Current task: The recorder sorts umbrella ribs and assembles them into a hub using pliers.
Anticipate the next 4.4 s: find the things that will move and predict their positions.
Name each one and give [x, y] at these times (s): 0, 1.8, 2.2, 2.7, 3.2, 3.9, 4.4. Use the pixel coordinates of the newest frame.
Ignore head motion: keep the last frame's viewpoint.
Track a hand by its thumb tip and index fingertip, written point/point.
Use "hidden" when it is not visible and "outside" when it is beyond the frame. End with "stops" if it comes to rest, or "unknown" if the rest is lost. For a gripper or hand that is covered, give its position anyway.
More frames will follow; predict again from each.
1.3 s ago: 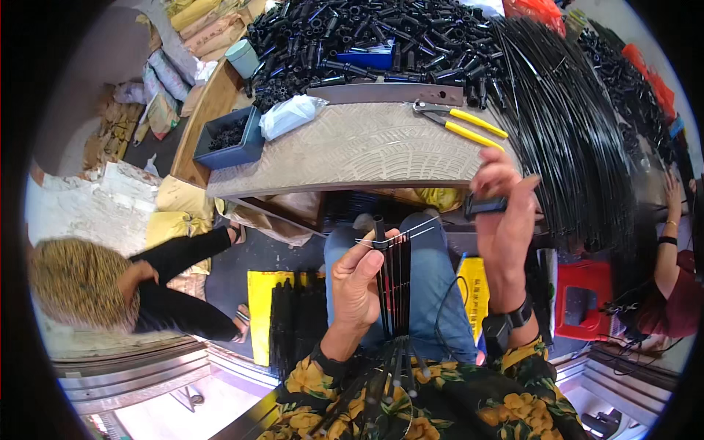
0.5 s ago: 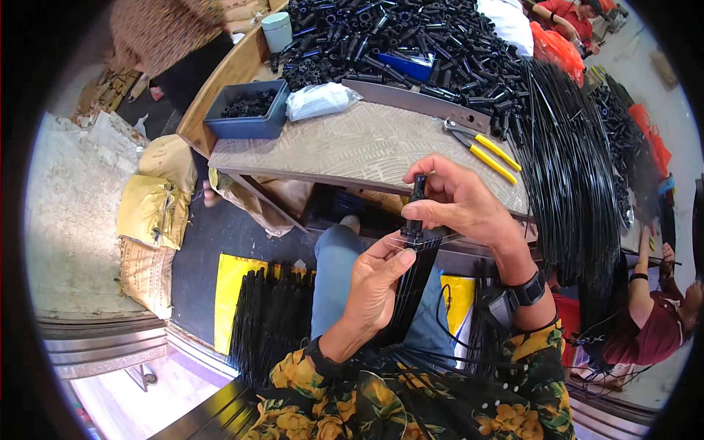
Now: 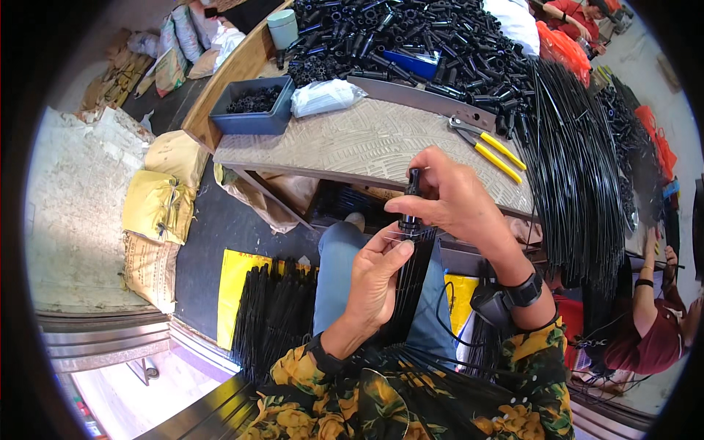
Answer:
bundle of black umbrella ribs: [409, 284] [391, 302] [431, 257] [337, 293] [280, 286] [270, 285] [273, 288]
black plastic runner tube: [411, 202] [357, 241] [466, 208] [348, 236] [270, 255] [257, 262] [257, 262]
left hand: [408, 245]/[409, 226] [351, 265]/[367, 237] [446, 301]/[416, 239] [321, 268]/[311, 254] [283, 279]/[285, 260] [274, 281]/[274, 266] [271, 283]/[274, 264]
right hand: [393, 208]/[418, 175] [384, 271]/[365, 274] [427, 258]/[419, 238] [334, 270]/[334, 255] [301, 283]/[309, 275] [301, 293]/[307, 284] [303, 286]/[305, 280]

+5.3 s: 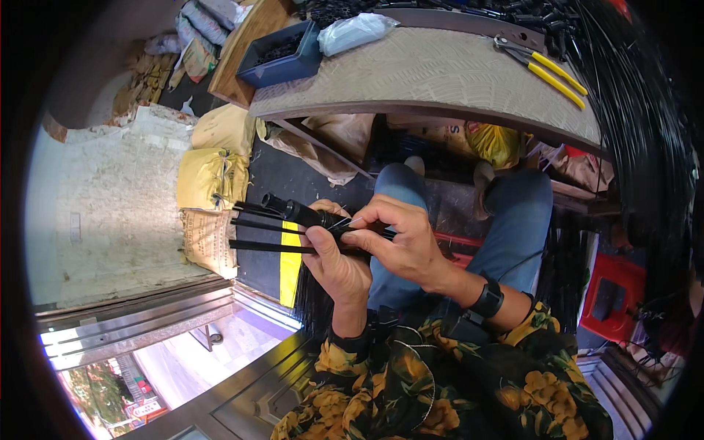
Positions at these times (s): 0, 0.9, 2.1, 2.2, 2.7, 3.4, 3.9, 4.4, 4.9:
bundle of black umbrella ribs: [319, 235] [321, 256] [408, 163] [409, 167] [467, 231] [466, 209] [472, 214] [451, 265] [441, 268]
black plastic runner tube: [294, 211] [308, 242] [420, 157] [422, 158] [482, 232] [485, 205] [492, 209] [471, 262] [468, 263]
yellow-handled pliers: [541, 69] [541, 69] [532, 63] [552, 65] [576, 231] [549, 229] [545, 226] [535, 271] [529, 283]
left hand: [309, 231]/[320, 211] [327, 266]/[347, 233] [450, 175]/[442, 165] [451, 177]/[443, 165] [479, 239]/[475, 231] [478, 234]/[480, 191] [479, 234]/[486, 188] [483, 298]/[510, 249] [473, 304]/[510, 257]
right hand: [350, 239]/[356, 228] [357, 251]/[372, 227] [538, 85]/[559, 84] [545, 87]/[566, 91] [588, 232]/[578, 198] [550, 213]/[550, 231] [550, 230]/[544, 209] [543, 313]/[550, 261] [543, 306]/[538, 269]

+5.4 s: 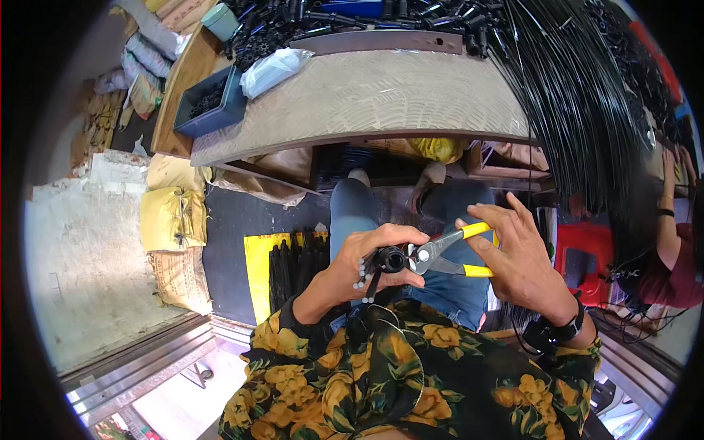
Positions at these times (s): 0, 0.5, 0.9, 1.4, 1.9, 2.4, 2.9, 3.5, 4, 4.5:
bundle of black umbrella ribs: [374, 272] [327, 254] [307, 256] [311, 246] [321, 275] [310, 247] [321, 228] [332, 205] [303, 234] [301, 232]
black plastic runner tube: [392, 261] [349, 249] [318, 247] [321, 238] [352, 269] [336, 236] [343, 213] [363, 178] [317, 214] [312, 207]
yellow-handled pliers: [455, 251] [426, 248] [429, 211] [441, 220] [438, 287] [418, 261] [409, 232] [397, 262] [410, 237] [388, 244]
left hand: [422, 285]/[424, 237] [398, 268]/[378, 191] [364, 248]/[329, 180] [362, 242]/[341, 176] [387, 300]/[399, 238] [377, 285]/[387, 233] [360, 241]/[373, 208] [321, 205]/[380, 214] [299, 238]/[355, 223] [306, 227]/[352, 211]
right hand: [491, 257]/[470, 233] [423, 274]/[425, 264] [432, 220]/[409, 193] [435, 232]/[417, 200] [465, 312]/[438, 285] [451, 290]/[429, 261] [438, 246]/[423, 227] [436, 281]/[415, 301] [435, 267]/[434, 248] [397, 264]/[404, 241]

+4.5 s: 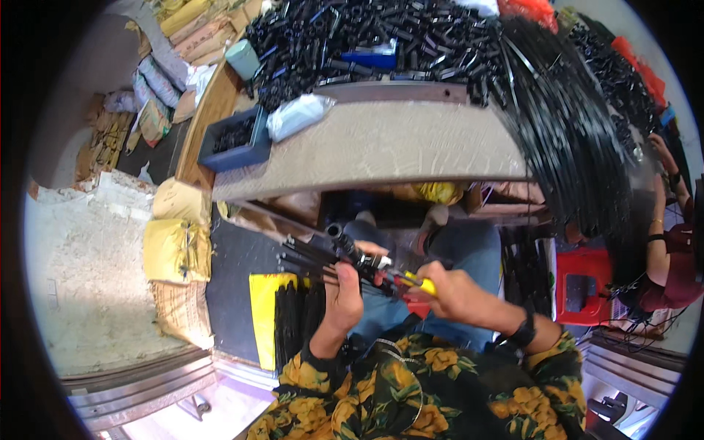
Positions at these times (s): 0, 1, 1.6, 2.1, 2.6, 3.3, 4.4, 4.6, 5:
bundle of black umbrella ribs: [336, 266] [322, 250] [320, 248] [373, 289] [407, 286] [391, 291] [344, 283] [366, 287] [364, 280]
black plastic runner tube: [345, 244] [322, 232] [323, 228] [398, 270] [434, 267] [418, 274] [367, 264] [391, 271] [389, 265]
yellow-handled pliers: [409, 278] [424, 45] [441, 78] [459, 222] [500, 239] [474, 228] [456, 268] [452, 279] [463, 261]
left hand: [343, 262]/[379, 248] [315, 245]/[353, 237] [316, 249]/[356, 237] [396, 293]/[413, 265] [426, 290]/[438, 275] [424, 298]/[430, 273] [363, 285]/[396, 263] [390, 293]/[406, 265] [391, 291]/[409, 261]
right hand: [418, 296]/[424, 275] [436, 63]/[439, 62] [416, 117]/[416, 113] [418, 265]/[418, 250] [448, 275]/[446, 266] [436, 275]/[435, 269] [478, 270]/[470, 256] [487, 276]/[475, 262] [489, 261]/[480, 231]

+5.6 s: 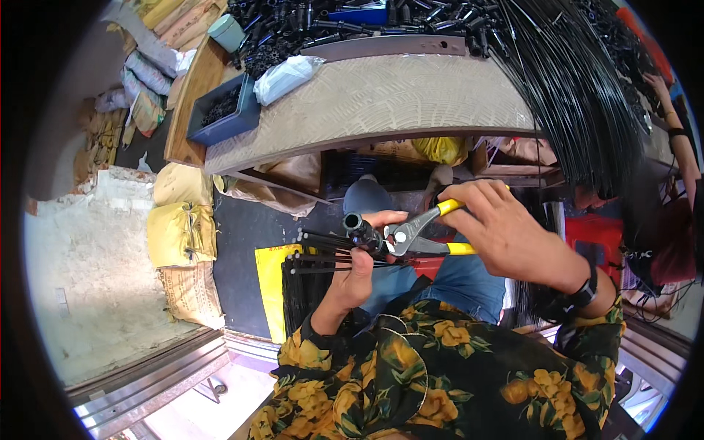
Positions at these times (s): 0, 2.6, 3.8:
bundle of black umbrella ribs: [336, 252] [363, 225] [377, 175]
yellow-handled pliers: [431, 231] [429, 82] [429, 82]
left hand: [357, 253]/[392, 215] [360, 225]/[368, 199] [411, 181]/[400, 150]
right hand: [472, 228]/[459, 211] [368, 230]/[388, 209] [390, 132]/[390, 122]

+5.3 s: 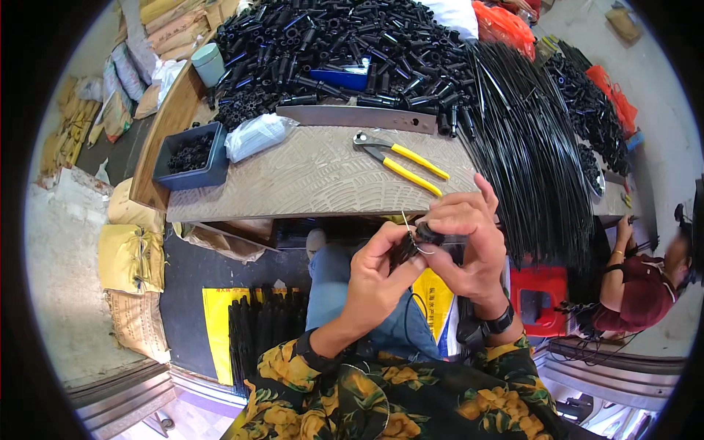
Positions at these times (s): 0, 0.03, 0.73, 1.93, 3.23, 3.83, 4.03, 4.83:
bundle of black umbrella ribs: [403, 253] [403, 254] [397, 256] [339, 330] [309, 309] [316, 352] [337, 353] [314, 333]
short black plastic hub: [429, 233] [429, 237] [411, 245] [342, 317] [296, 296] [311, 342] [331, 346] [317, 320]
left hand: [424, 258]/[422, 237] [422, 260]/[420, 239] [402, 261]/[404, 238] [337, 332]/[341, 308] [306, 311]/[292, 282] [339, 353]/[323, 331] [365, 365]/[351, 336] [312, 333]/[339, 317]
right hand: [424, 251]/[432, 231] [426, 249]/[432, 234] [414, 254]/[440, 204] [347, 344]/[360, 319] [308, 316]/[304, 287] [337, 329]/[331, 324] [347, 329]/[341, 326] [398, 171]/[412, 158]

